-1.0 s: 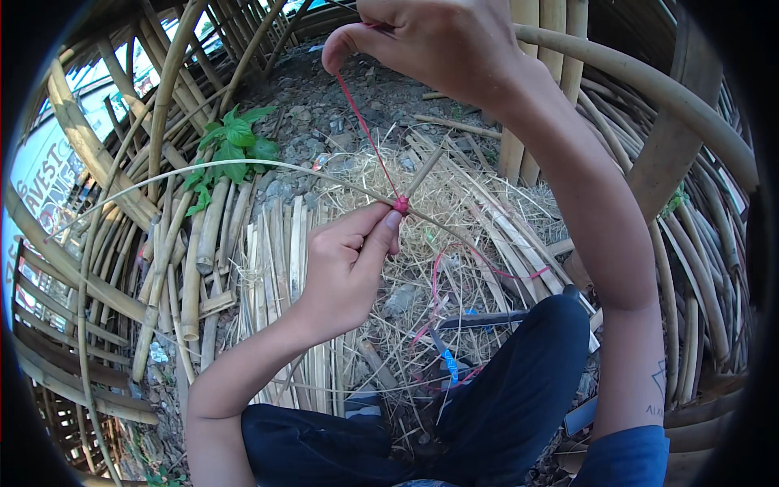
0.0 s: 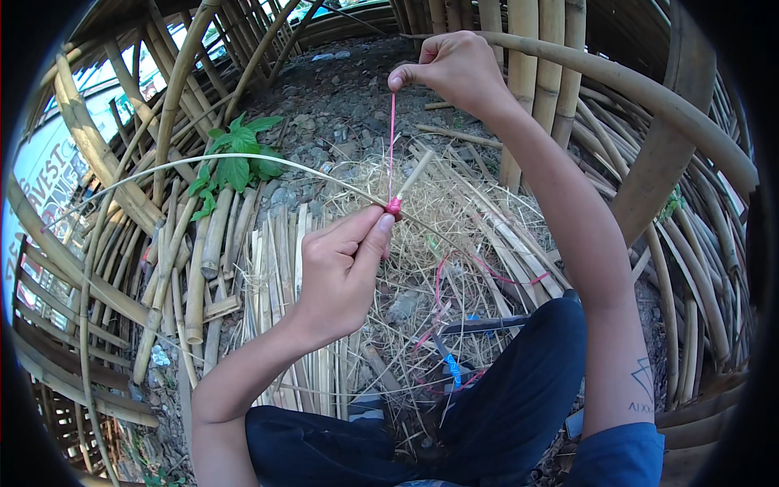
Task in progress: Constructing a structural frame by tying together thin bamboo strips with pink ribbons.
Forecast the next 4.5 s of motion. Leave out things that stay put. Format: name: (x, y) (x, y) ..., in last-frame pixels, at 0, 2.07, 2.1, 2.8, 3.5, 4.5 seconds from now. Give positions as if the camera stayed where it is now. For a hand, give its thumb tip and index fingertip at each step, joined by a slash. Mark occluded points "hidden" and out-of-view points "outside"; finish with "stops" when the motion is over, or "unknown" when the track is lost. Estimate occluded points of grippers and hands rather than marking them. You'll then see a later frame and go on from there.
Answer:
thin bamboo strip frame: (365, 195) (367, 209) (371, 207) (389, 230) (388, 230) (377, 221)
pink ribbon: (393, 205) (395, 218) (398, 216) (415, 236) (415, 239) (402, 229)
left hand: (386, 222)/(392, 227) (385, 222)/(399, 230) (385, 219)/(400, 227) (407, 232)/(418, 243) (399, 238)/(417, 232) (377, 240)/(387, 238)
right hand: (387, 88)/(434, 79) (421, 265)/(422, 258) (430, 262)/(432, 255) (427, 223)/(404, 225) (404, 213)/(405, 220) (418, 237)/(421, 235)

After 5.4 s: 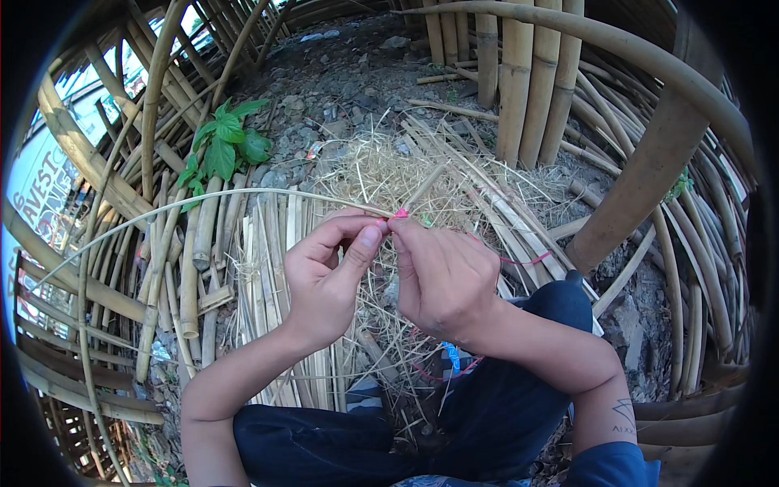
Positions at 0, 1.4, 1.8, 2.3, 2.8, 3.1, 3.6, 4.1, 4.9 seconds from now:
thin bamboo strip frame: (371, 209) (369, 198) (370, 196) (368, 203) (371, 204) (369, 202) (381, 204) (397, 195) (391, 215)
pink ribbon: (400, 215) (397, 207) (398, 206) (396, 214) (399, 212) (395, 208) (408, 209) (422, 204) (420, 222)
left hand: (376, 235)/(383, 225) (366, 224)/(389, 213) (371, 219)/(381, 207) (380, 236)/(381, 217) (369, 216)/(377, 212) (355, 219)/(364, 214) (367, 223)/(385, 215) (371, 222)/(403, 208) (381, 236)/(408, 225)
right hand: (408, 244)/(405, 220) (390, 234)/(396, 225) (406, 230)/(410, 224) (403, 238)/(404, 228) (400, 239)/(401, 231) (403, 231)/(406, 223) (404, 236)/(405, 220) (403, 227)/(414, 216) (409, 253)/(411, 251)

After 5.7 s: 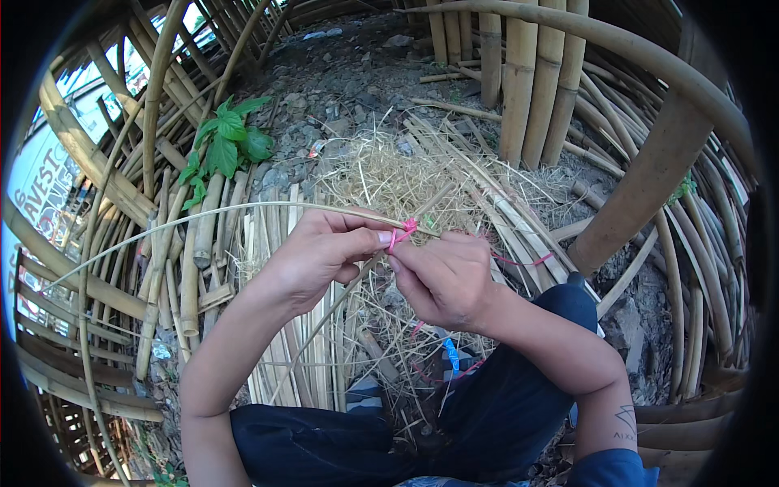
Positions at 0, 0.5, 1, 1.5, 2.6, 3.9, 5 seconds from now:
thin bamboo strip frame: (381, 219) (381, 227) (380, 215) (365, 210) (398, 181) (378, 219) (376, 195)
pink ribbon: (408, 228) (408, 234) (408, 224) (394, 223) (421, 194) (405, 229) (391, 213)
left hand: (387, 230)/(397, 228) (391, 241)/(392, 244) (390, 226)/(393, 238) (371, 224)/(383, 234) (326, 198)/(330, 226) (397, 243)/(415, 231) (393, 205)/(403, 211)
right hand: (402, 262)/(401, 252) (398, 270)/(398, 263) (408, 242)/(420, 236) (401, 241)/(410, 226) (411, 219)/(425, 206) (423, 220)/(414, 239) (410, 359)/(408, 331)

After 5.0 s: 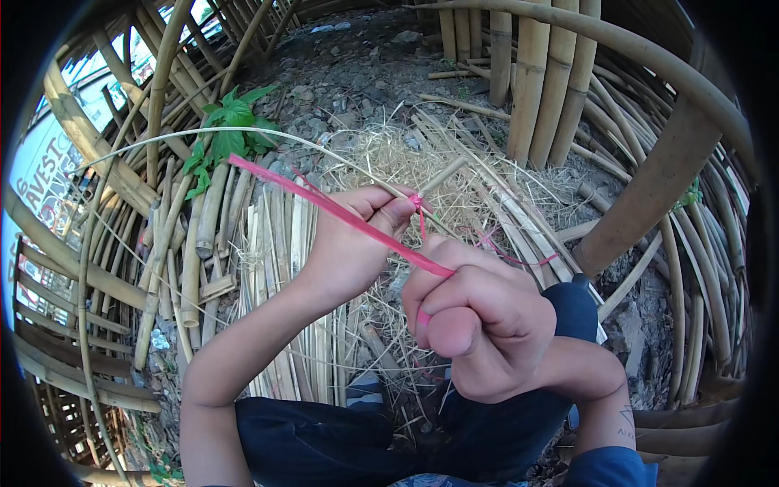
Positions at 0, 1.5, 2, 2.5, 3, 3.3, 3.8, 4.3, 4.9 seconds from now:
thin bamboo strip frame: (389, 187) (387, 186) (374, 181) (391, 193) (393, 193) (388, 192) (392, 193) (387, 186) (387, 197)
pink ribbon: (416, 203) (412, 201) (401, 195) (417, 207) (411, 214) (414, 205) (413, 213) (416, 199) (413, 208)
left hand: (407, 198)/(416, 205) (406, 220)/(413, 227) (374, 196)/(389, 202) (390, 212)/(401, 218) (381, 200)/(404, 205) (367, 190)/(386, 195) (371, 201)/(395, 202) (402, 232)/(404, 208) (397, 234)/(421, 226)
right hand: (436, 353)/(427, 325) (353, 349)/(362, 338) (419, 308)/(425, 280) (427, 223)/(430, 201) (430, 219)/(427, 208) (437, 212)/(447, 203) (427, 220)/(426, 202) (434, 225)/(446, 212) (417, 271)/(411, 261)

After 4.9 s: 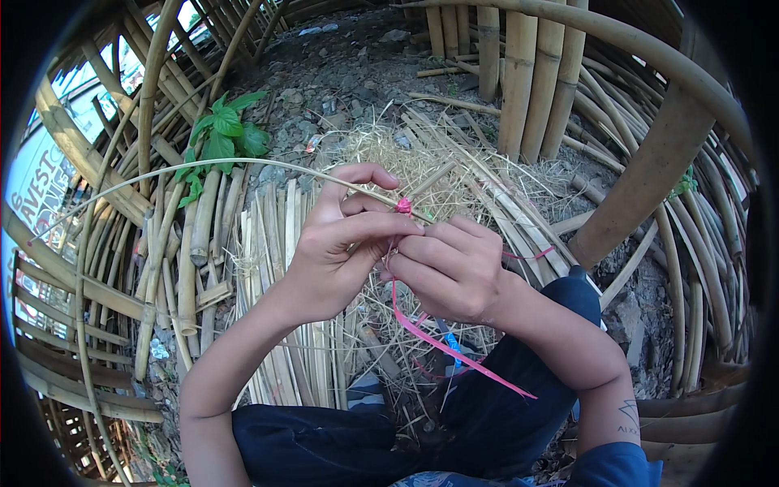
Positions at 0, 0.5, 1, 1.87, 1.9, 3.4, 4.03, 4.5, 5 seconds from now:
thin bamboo strip frame: (376, 196) (367, 197) (374, 255) (356, 157) (358, 155) (385, 191) (388, 188) (389, 181) (381, 183)
pink ribbon: (403, 207) (394, 208) (403, 261) (384, 168) (384, 166) (414, 206) (414, 201) (417, 195) (407, 193)
left hand: (388, 233)/(412, 224) (354, 185)/(363, 193) (355, 167)/(407, 249) (374, 195)/(372, 175) (372, 195)/(374, 181) (395, 218)/(404, 220) (389, 232)/(403, 213) (385, 237)/(395, 235) (374, 205)/(380, 219)
right hand: (410, 270)/(403, 261) (466, 174)/(456, 178) (408, 230)/(394, 237) (434, 224)/(436, 210) (414, 245)/(418, 229) (420, 244)/(418, 230) (436, 196)/(436, 196) (434, 189)/(447, 174) (424, 226)/(411, 208)

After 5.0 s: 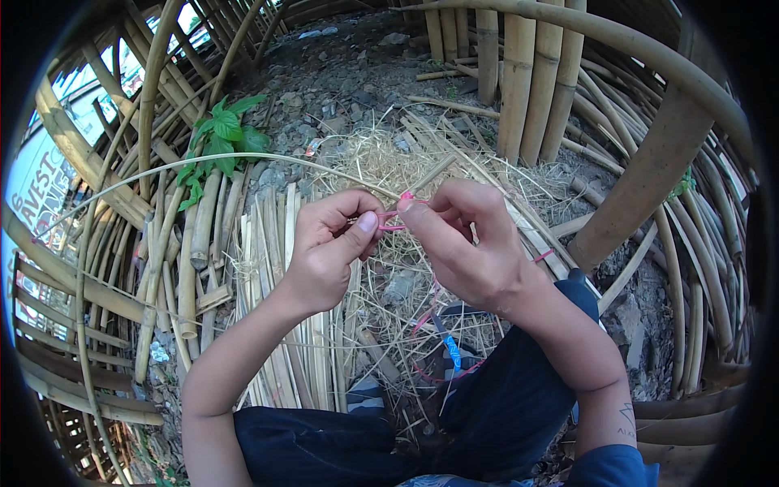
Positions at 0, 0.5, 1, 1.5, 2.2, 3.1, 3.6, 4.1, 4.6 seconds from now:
thin bamboo strip frame: (380, 189) (383, 180) (390, 186) (389, 187) (405, 200) (272, 144) (303, 155) (306, 168) (313, 184)
pink ribbon: (405, 198) (410, 193) (416, 197) (418, 202) (434, 212) (294, 152) (329, 167) (333, 178) (338, 196)
left hand: (373, 210)/(379, 225) (390, 209)/(390, 220) (388, 206)/(393, 222) (389, 211)/(391, 217) (321, 189)/(333, 200) (233, 189)/(217, 197) (237, 183)/(256, 201) (312, 195)/(306, 189) (339, 210)/(324, 226)
right hand: (423, 231)/(409, 213) (421, 227)/(422, 220) (427, 235)/(410, 208) (427, 232)/(429, 215) (550, 131)/(531, 150) (534, 124)/(523, 135) (340, 215)/(337, 168) (327, 194)/(335, 189) (341, 184)/(357, 205)

